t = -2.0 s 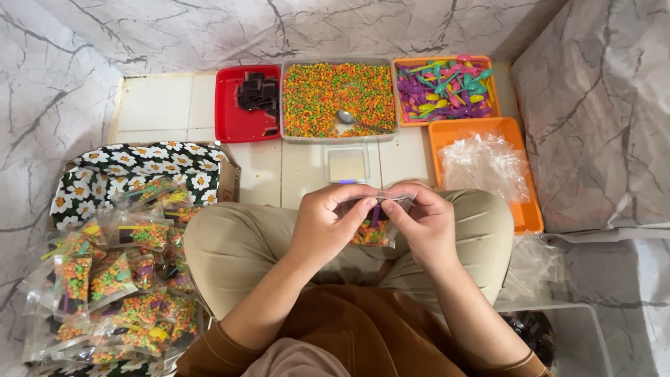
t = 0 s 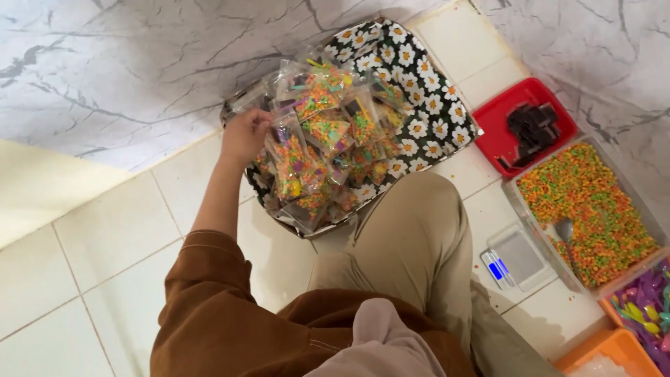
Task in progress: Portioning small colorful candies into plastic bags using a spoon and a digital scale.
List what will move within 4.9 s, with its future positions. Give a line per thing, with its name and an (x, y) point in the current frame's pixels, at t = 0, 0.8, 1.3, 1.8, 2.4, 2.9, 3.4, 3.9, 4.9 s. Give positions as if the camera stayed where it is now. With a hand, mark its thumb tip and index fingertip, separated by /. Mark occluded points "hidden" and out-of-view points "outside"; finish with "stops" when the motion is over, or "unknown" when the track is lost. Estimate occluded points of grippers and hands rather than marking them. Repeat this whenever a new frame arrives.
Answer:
clear candy bag with purple spoon: (290, 159) (287, 169) (315, 172) hidden hidden hidden hidden hidden hidden
clear zip bag: hidden hidden hidden hidden hidden outside outside outside (616, 303)
left hand: (266, 128)/(269, 124) (276, 135)/(272, 129) (477, 155)/(480, 147) (538, 242)/(541, 237) (522, 231)/(521, 223) (527, 231)/(525, 223) (555, 259)/(548, 251) outside (577, 282)/(633, 279)

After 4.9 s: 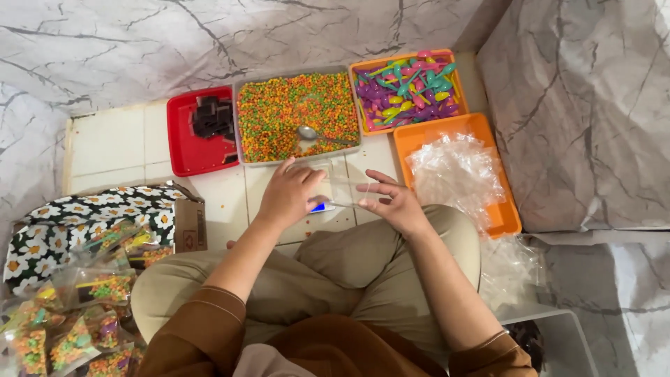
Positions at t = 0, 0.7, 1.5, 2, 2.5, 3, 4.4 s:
clear zip bag: (340, 191) (342, 154) (380, 96) (352, 133) (243, 158) (257, 143) (273, 146)
yellow plastic spoon: hidden hidden (388, 114) (354, 128) (241, 156) (257, 145) (272, 146)
left hand: (322, 203)/(325, 170) (359, 151)/(352, 143) (393, 108)/(374, 83) (369, 148)/(346, 112) (267, 152)/(236, 132) (276, 148)/(247, 127) (291, 153)/(262, 134)
right hand: (358, 204)/(359, 188) (407, 146)/(405, 140) (391, 122)/(392, 120) (372, 127)/(376, 114) (356, 152)/(356, 148) (352, 145)/(356, 146) (333, 110)/(327, 114)

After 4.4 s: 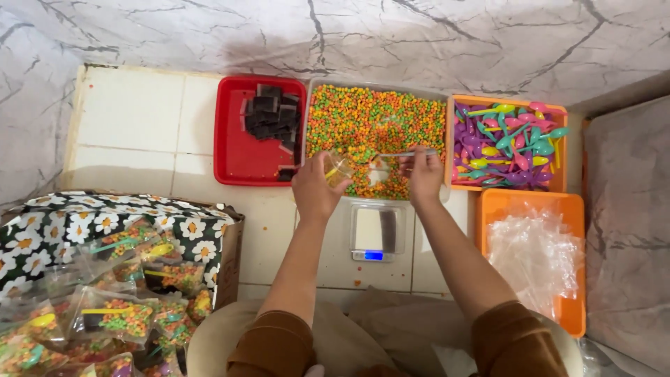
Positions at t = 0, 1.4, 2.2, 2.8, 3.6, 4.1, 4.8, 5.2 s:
clear zip bag: (336, 171) (329, 160) (336, 160) (330, 155) (345, 160) (331, 155) (334, 155) (344, 158)
yellow plastic spoon: (334, 171) (327, 162) (333, 162) (329, 158) hidden hidden hidden hidden
metal spoon: (387, 155) (390, 170) (401, 126) (389, 168) (379, 145) (408, 166) (394, 179) (406, 146)
left hand: (354, 185)/(327, 153) (355, 168)/(318, 141) (361, 171)/(323, 138) (357, 164)/(318, 137) (364, 177)/(331, 141) (358, 163)/(317, 138) (359, 164)/(319, 138) (369, 172)/(335, 138)
right hand: (420, 149)/(411, 151) (413, 164)/(406, 165) (437, 126)/(429, 124) (405, 165)/(396, 166) (409, 135)/(402, 137) (435, 172)/(427, 168) (420, 177)/(411, 177) (455, 140)/(443, 143)

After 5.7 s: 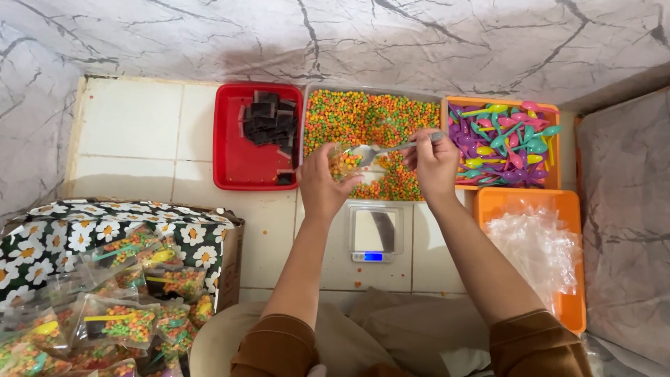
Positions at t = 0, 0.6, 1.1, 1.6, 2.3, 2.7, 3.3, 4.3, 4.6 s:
clear zip bag: (343, 164) (343, 173) (370, 281) (377, 362) (351, 226) (350, 224) (351, 240) stops
yellow plastic spoon: hidden (343, 168) (370, 281) (378, 372) (350, 223) (350, 220) (354, 237) stops
metal spoon: (385, 150) (402, 172) (391, 175) stops
left hand: (368, 179)/(332, 144) (344, 181)/(333, 140) (363, 270)/(393, 207) outside/(385, 318) (330, 217)/(326, 215) (333, 214)/(316, 208) (309, 275)/(303, 271) (310, 280)/(310, 275) (308, 256)/(306, 255)
right hand: (424, 136)/(413, 141) (430, 183)/(426, 182) (412, 241)/(409, 225) (396, 338)/(396, 336) (455, 279)/(455, 267) (443, 273)/(441, 262) (445, 273)/(445, 265) (457, 279)/(450, 280) (458, 281)/(452, 281)

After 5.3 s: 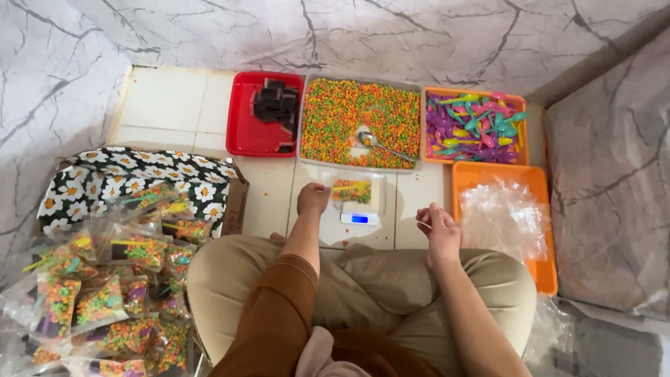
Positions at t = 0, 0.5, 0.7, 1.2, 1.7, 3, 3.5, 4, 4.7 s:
clear zip bag: (350, 191) (356, 181) (349, 193) (342, 167) (339, 142) (336, 136) (332, 140) (349, 199) (394, 272)
dark chocolate sachet: hidden hidden hidden hidden hidden (291, 107) (302, 121) (346, 197) (393, 272)
left hand: (330, 190)/(324, 189) (346, 182)/(343, 181) (341, 193)/(338, 189) (295, 161)/(285, 150) (297, 135)/(291, 104) (297, 117)/(296, 110) (299, 128)/(303, 117) (335, 193)/(334, 190) (398, 283)/(381, 235)
right hand: (435, 204)/(427, 223) (364, 213)/(382, 182) (333, 202)/(358, 160) (324, 179)/(346, 142) (326, 152)/(343, 117) (321, 144)/(337, 111) (319, 151)/(335, 116) (335, 203)/(346, 166) (372, 273)/(407, 241)

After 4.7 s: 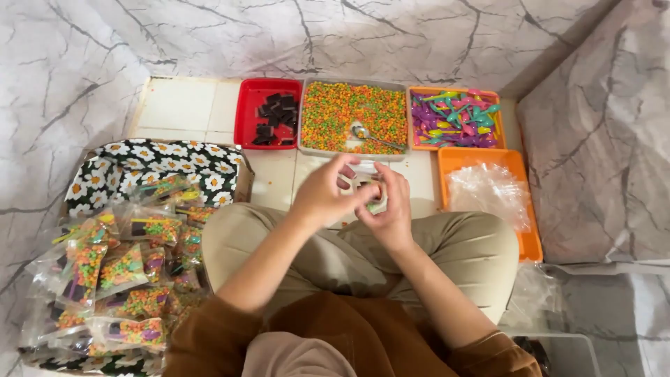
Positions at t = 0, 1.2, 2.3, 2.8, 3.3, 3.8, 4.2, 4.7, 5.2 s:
clear zip bag: (371, 196) (379, 231) (119, 219) (120, 291) (95, 263) hidden hidden hidden hidden
yellow plastic spoon: hidden (388, 231) (124, 220) (122, 289) hidden hidden hidden hidden hidden
dark chocolate sachet: (368, 192) (372, 223) (104, 232) hidden hidden hidden hidden hidden hidden
left hand: (371, 193)/(357, 164) (383, 212)/(384, 203) (90, 238)/(86, 235) (70, 303)/(71, 299) (84, 292)/(71, 291) (314, 170)/(313, 161) (325, 189)/(326, 182) (319, 190)/(317, 185) (318, 189)/(316, 184)
right hand: (354, 200)/(377, 164) (389, 211)/(390, 205) unknown

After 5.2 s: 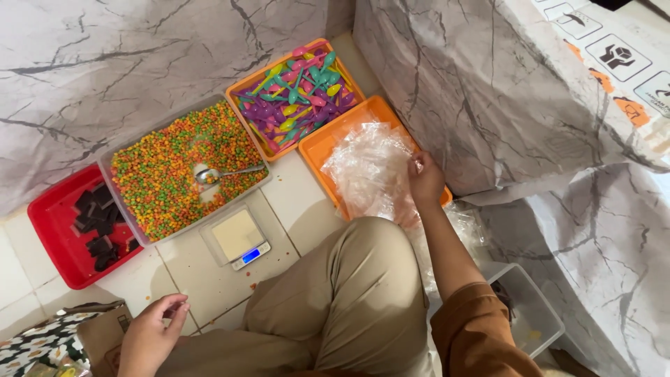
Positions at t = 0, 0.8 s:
clear zip bag: (398, 165) (279, 233)
left hand: (185, 311)/(184, 301) (258, 308)/(201, 235)
right hand: (411, 163)/(414, 159) (295, 213)/(290, 205)

